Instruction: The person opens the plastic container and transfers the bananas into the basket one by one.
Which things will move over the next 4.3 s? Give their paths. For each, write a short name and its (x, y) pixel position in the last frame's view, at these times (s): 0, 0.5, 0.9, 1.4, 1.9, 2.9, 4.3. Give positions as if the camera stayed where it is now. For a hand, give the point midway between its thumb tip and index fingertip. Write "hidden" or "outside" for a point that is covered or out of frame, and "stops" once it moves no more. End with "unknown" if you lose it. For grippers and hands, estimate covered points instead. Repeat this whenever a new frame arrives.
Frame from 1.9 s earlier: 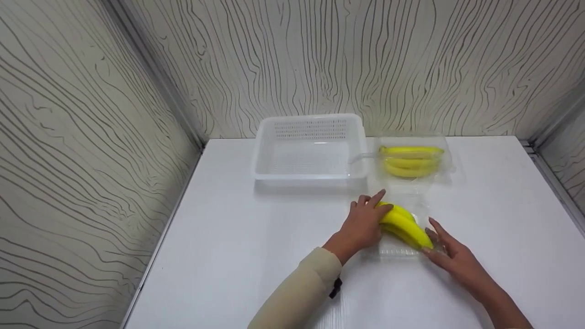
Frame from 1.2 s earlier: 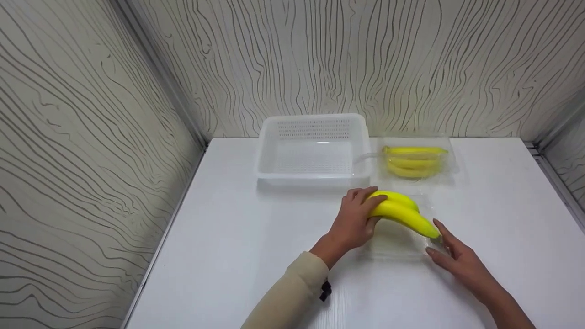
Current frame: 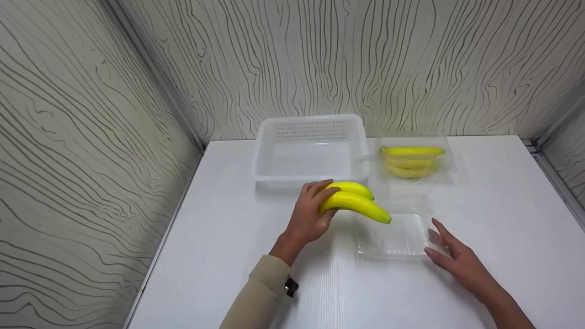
bunch of two yellow bananas: (352, 199) (324, 184) (305, 168) (297, 153) (286, 137) (286, 147) (290, 151)
left hand: (347, 206) (320, 193) (302, 179) (294, 167) (287, 151) (286, 162) (288, 164)

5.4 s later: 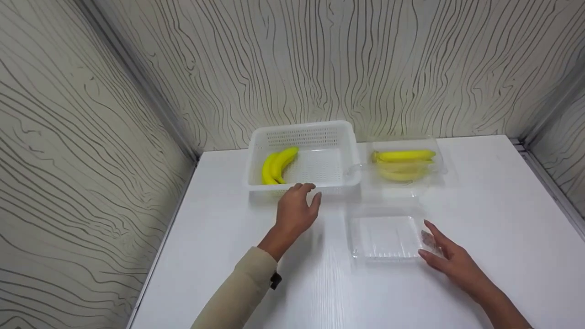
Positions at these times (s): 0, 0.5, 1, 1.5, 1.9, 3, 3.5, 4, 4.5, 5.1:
clear plastic clamshell container: (389, 236) (389, 236) (389, 236) (389, 236) (390, 234) (399, 236) (426, 237) (453, 233) (467, 232) (473, 227)
left hand: (324, 197) (339, 201) (350, 201) (353, 200) (355, 200) (365, 200) (392, 200) (423, 196) (444, 189) (441, 192)
right hand: (428, 241) (428, 241) (428, 242) (428, 242) (429, 241) (438, 246) (466, 251) (499, 252) (506, 253) (520, 252)

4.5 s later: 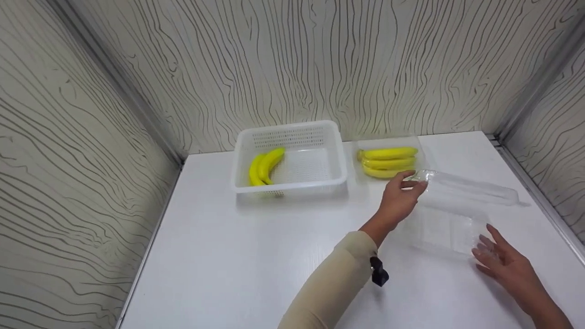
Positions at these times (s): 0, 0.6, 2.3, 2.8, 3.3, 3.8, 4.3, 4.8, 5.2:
clear plastic clamshell container: (450, 225) (455, 220) hidden (474, 188) (474, 184) stops
left hand: (427, 184) (424, 187) (412, 234) (372, 227) (336, 228) (314, 224) (313, 224) (308, 227) (317, 227)
right hand: (487, 244) (499, 242) unknown

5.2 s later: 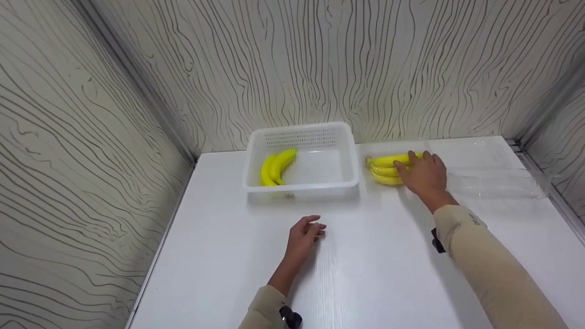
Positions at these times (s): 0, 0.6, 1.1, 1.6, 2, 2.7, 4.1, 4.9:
clear plastic clamshell container: (398, 165) (398, 183) (400, 198) (402, 206) (401, 210) (402, 214) stops
bunch of three yellow bananas: (397, 169) (397, 187) (400, 203) (403, 212) (402, 216) stops
left hand: (327, 230) (367, 228) (397, 212) (410, 212) (411, 216) (409, 221) (418, 221) (418, 221)
right hand: (409, 165) (409, 186) (413, 202) (416, 213) (429, 220) (440, 230) (439, 229) (435, 225)

